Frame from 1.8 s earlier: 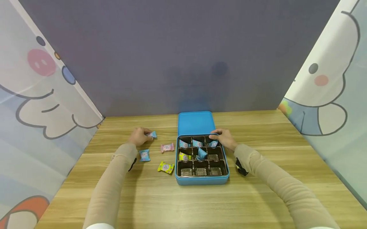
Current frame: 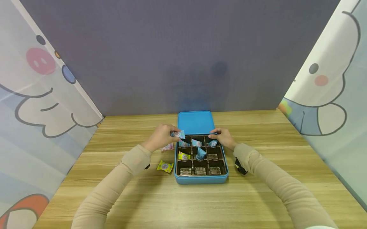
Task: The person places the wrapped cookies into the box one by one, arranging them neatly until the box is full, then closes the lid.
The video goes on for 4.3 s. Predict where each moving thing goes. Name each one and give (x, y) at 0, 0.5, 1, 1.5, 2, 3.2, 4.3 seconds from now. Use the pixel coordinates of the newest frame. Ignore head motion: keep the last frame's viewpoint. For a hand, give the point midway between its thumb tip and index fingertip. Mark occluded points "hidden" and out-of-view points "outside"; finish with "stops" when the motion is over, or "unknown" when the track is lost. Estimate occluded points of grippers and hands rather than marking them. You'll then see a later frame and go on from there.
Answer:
light blue wrapped cookie: (179, 134) (186, 140) (196, 147) (204, 152) (211, 153) stops
left hand: (180, 137) (188, 143) (198, 152) (207, 155) (214, 157) (219, 158) (218, 157)

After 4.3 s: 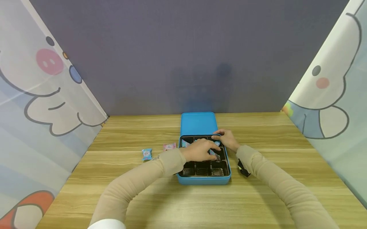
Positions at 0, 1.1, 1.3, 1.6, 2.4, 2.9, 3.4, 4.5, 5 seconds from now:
left hand: (220, 157) (195, 150) (190, 148) (184, 145) (154, 141) (147, 147) (145, 154) (145, 157) (145, 152)

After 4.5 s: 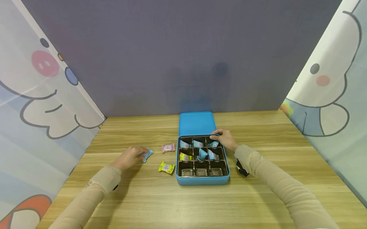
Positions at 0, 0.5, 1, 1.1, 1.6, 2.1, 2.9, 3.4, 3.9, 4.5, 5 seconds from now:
light blue wrapped cookie: (147, 155) (147, 154) (147, 153) (147, 153) (147, 153) (147, 153) (149, 151) (153, 150) (161, 150) (167, 153) (172, 156)
left hand: (143, 158) (142, 153) (143, 155) (143, 156) (143, 156) (143, 157) (146, 154) (152, 154) (160, 153) (167, 156) (172, 160)

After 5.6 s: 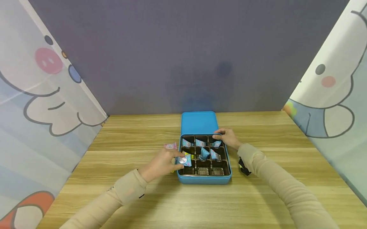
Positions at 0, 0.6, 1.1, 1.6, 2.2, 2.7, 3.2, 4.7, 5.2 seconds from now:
light blue wrapped cookie: (183, 160) (187, 165) (188, 166) (189, 167) (188, 166) (188, 167) stops
left hand: (183, 164) (188, 169) (189, 171) (189, 171) (189, 170) (188, 170) (188, 170) (182, 166) (167, 159)

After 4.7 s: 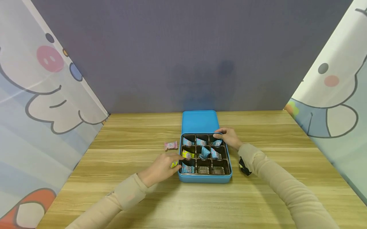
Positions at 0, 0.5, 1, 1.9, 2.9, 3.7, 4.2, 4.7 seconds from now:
left hand: (182, 165) (168, 158) (161, 150) (170, 149) stops

